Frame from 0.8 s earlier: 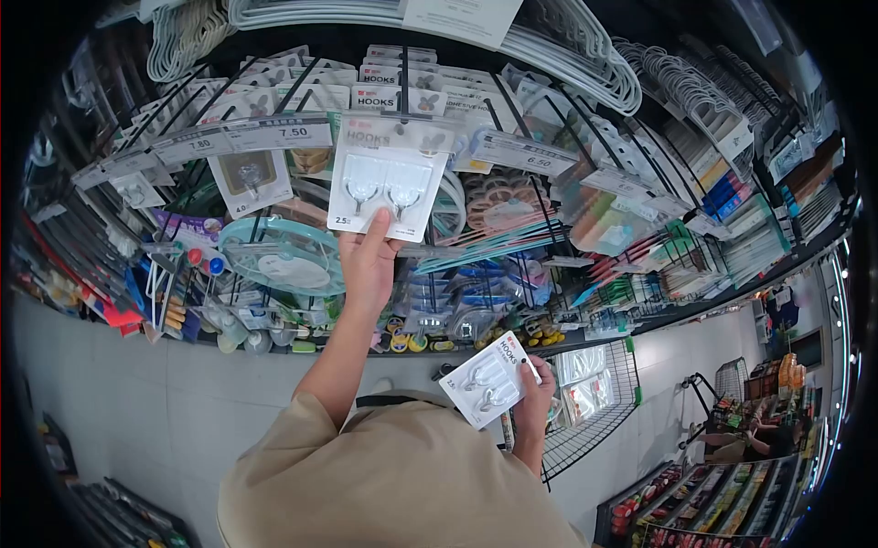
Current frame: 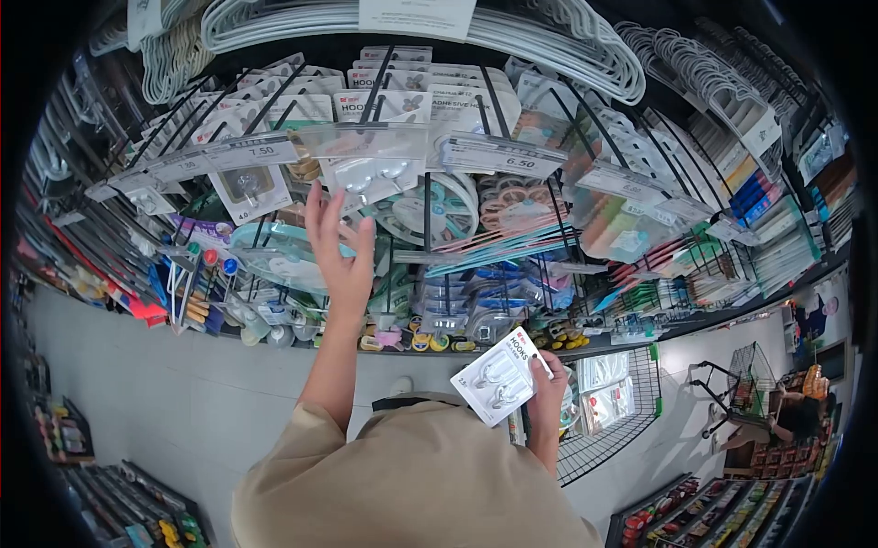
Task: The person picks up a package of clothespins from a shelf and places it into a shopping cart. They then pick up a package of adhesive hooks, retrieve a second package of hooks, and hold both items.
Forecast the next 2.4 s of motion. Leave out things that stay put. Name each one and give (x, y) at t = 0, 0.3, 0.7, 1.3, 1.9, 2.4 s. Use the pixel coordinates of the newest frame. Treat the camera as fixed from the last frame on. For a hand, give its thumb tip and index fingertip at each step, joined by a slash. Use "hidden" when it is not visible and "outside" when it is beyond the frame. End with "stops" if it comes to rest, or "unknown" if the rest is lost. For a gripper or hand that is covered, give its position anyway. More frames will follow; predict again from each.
white pack of adhesive metal hooks: (501, 377) (513, 379) (526, 391) (527, 401) (526, 400) (528, 393)
left hand: (367, 220)/(338, 189) (394, 185)/(362, 150) (398, 182)/(376, 145) (412, 203)/(396, 163) (515, 389)/(524, 357) (522, 395)/(534, 348)
right hand: (534, 360)/(534, 353) (546, 364)/(547, 358) (554, 379)/(553, 375) (555, 389)/(552, 385) (545, 389)/(543, 392) (557, 380)/(556, 376)

